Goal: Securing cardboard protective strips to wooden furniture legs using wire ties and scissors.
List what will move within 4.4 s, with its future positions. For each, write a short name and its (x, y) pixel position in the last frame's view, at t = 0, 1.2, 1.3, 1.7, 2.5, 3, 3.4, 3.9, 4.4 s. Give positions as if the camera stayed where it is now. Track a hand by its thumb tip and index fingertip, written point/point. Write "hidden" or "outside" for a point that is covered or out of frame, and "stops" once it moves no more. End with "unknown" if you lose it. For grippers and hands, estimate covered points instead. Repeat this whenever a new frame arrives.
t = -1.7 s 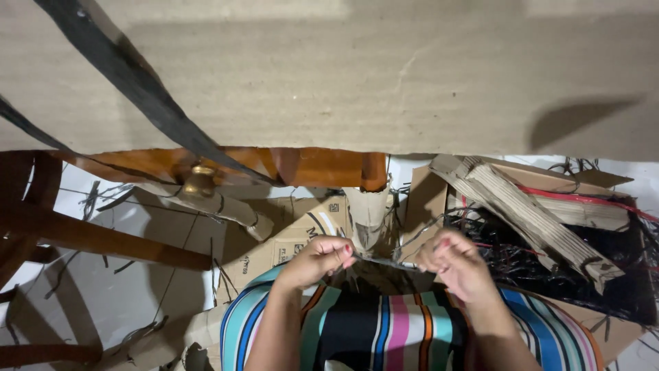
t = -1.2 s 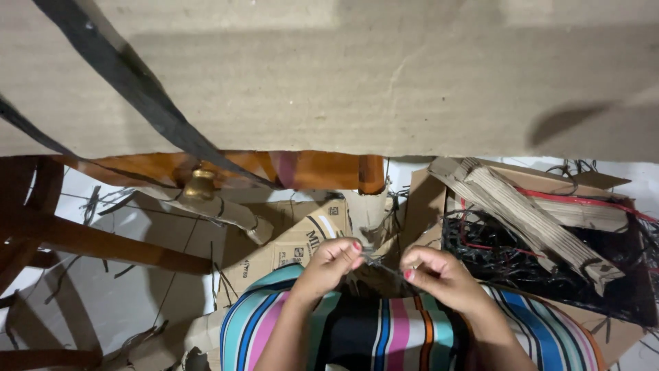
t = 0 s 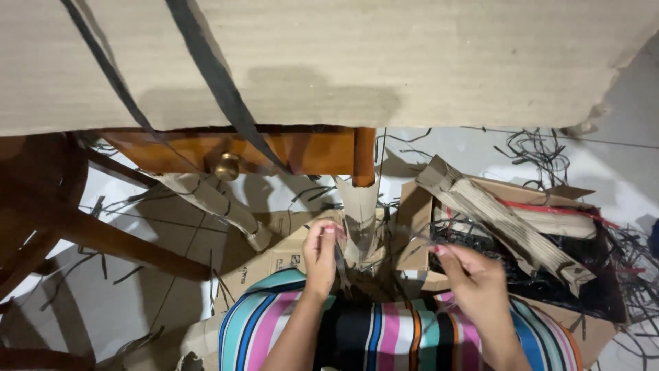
black plastic tie strip: (396, 250) (387, 192) (388, 190) (390, 191) (352, 204) (381, 212) (383, 207) (380, 204) (384, 201)
left hand: (333, 229)/(343, 230) (377, 207)/(355, 183) (377, 205)/(355, 181) (379, 213)/(360, 185) (362, 192)/(355, 190) (374, 202)/(379, 204) (376, 200)/(379, 197) (379, 209)/(378, 188) (379, 208)/(388, 203)
right hand: (441, 255)/(435, 248) (389, 193)/(378, 187) (390, 194)/(376, 192) (387, 192)/(382, 202) (402, 185)/(395, 188) (393, 192)/(394, 182) (391, 186)/(389, 180) (387, 227)/(393, 211) (390, 223)/(394, 205)

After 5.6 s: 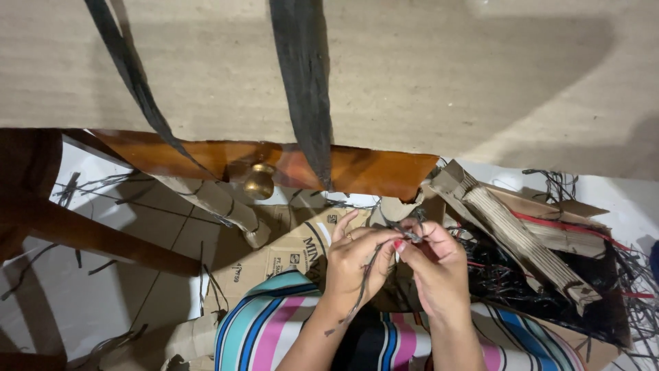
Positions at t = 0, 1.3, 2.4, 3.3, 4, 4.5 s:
black plastic tie strip: (399, 233) (401, 220) (401, 229) (412, 239) (416, 222) (412, 215)
left hand: (396, 245)/(399, 237) (355, 208)/(362, 212) (404, 226)/(415, 226) (410, 240)/(423, 212) (411, 231)/(410, 224) (406, 224)/(409, 216)
right hand: (400, 249)/(409, 236) (448, 208)/(431, 211) (413, 213)/(432, 233) (423, 269)/(413, 246) (425, 230)/(427, 220) (423, 234)/(428, 224)

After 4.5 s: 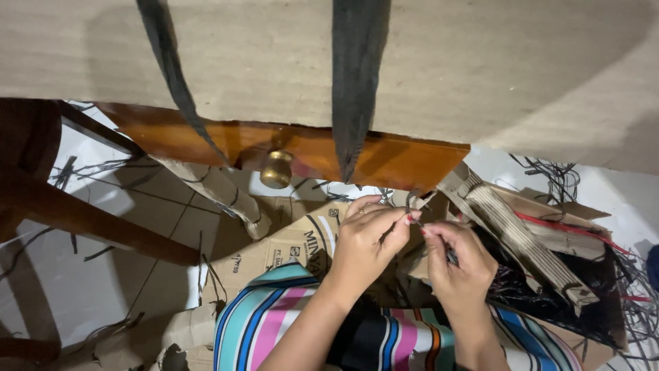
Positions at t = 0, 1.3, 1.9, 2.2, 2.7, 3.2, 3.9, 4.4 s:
black plastic tie strip: (416, 214) (422, 212) (414, 216) (409, 219) (401, 212) stops
left hand: (410, 223)/(413, 215) (407, 255)/(405, 202) (404, 230)/(386, 206) (393, 232)/(373, 205) (369, 211)/(354, 217) (370, 241)/(357, 243) (411, 331)/(385, 337) (395, 312)/(395, 302)
right hand: (427, 233)/(432, 224) (431, 221)/(424, 221) (423, 225)/(421, 219) (430, 223)/(420, 223) (440, 212)/(430, 218) (445, 251)/(438, 238) (418, 246)/(417, 237) (459, 243)/(459, 236)

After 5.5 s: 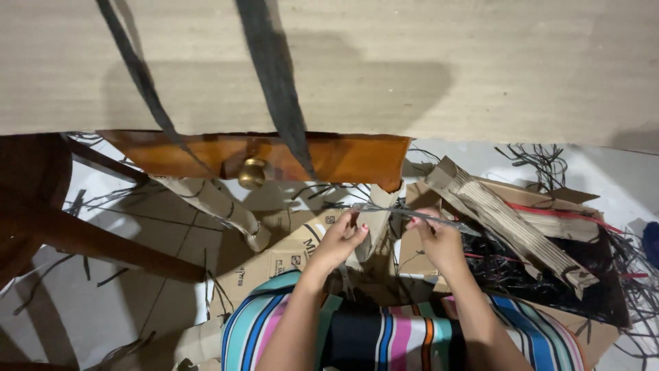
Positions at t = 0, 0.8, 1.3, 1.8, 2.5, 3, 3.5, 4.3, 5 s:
black plastic tie strip: (396, 227) (366, 236) (381, 259) (383, 252) (383, 245) (369, 235) (381, 249) (379, 249) (367, 230)
left hand: (368, 225)/(358, 210) (323, 212)/(334, 211) (368, 253)/(373, 256) (372, 250)/(381, 247) (372, 245)/(374, 241) (377, 242)/(377, 238) (372, 240)/(376, 236) (374, 240)/(376, 234) (372, 247)/(375, 237)
right hand: (415, 222)/(410, 220) (402, 235)/(399, 228) (399, 262)/(396, 253) (392, 259)/(389, 251) (396, 254)/(394, 247) (373, 237)/(365, 228) (381, 246)/(387, 232) (374, 246)/(373, 238) (371, 233)/(377, 234)

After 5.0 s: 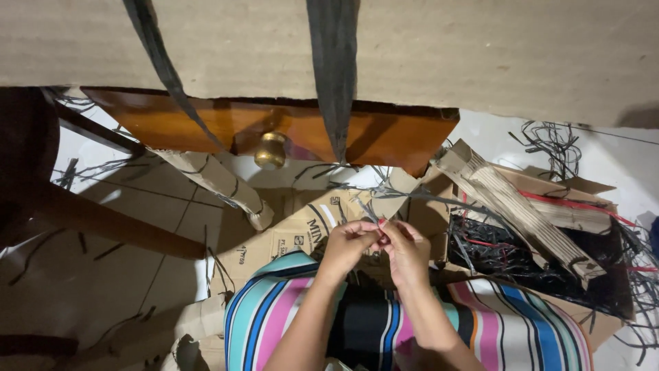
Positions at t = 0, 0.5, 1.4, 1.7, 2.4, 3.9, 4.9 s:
black plastic tie strip: (375, 220) (376, 221) (376, 231) (380, 234) (369, 223) (380, 229) (380, 233)
left hand: (378, 237)/(382, 227) (376, 236)/(380, 229) (376, 233)/(379, 228) (377, 232)/(378, 224) (371, 238)/(374, 230) (372, 241)/(380, 233) (363, 237)/(370, 242)
right hand: (378, 222)/(384, 224) (384, 227)/(385, 221) (377, 239)/(376, 237) (383, 237)/(377, 236) (369, 222)/(380, 221) (383, 238)/(397, 223) (395, 253)/(393, 250)

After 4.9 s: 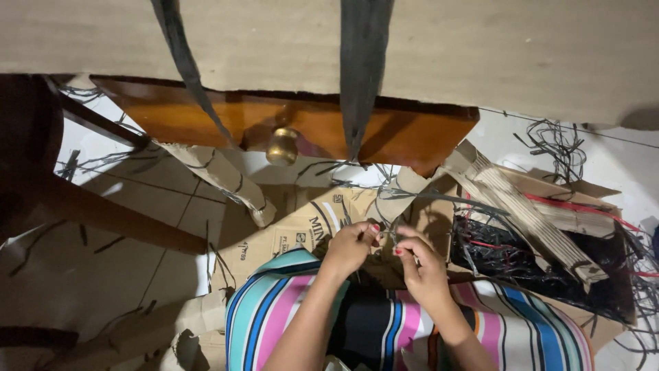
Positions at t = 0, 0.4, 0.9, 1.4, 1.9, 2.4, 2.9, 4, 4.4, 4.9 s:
black plastic tie strip: (387, 233) (388, 232) (388, 225) (391, 218) (398, 229) (391, 235) (387, 236) (387, 229) (387, 228) (387, 222)
left hand: (370, 237)/(377, 243) (358, 211)/(369, 224) (346, 200)/(357, 209) (384, 220)/(382, 215) (384, 224)/(386, 221) (386, 227)/(388, 221) (387, 229)/(385, 217) (389, 229)/(386, 218) (389, 236)/(386, 221) (384, 227)/(385, 219)
right hand: (402, 253)/(400, 250) (418, 243)/(412, 235) (422, 206)/(419, 207) (430, 207)/(425, 205) (412, 259)/(408, 249) (381, 275)/(376, 260) (391, 240)/(392, 231) (393, 230)/(395, 221) stops

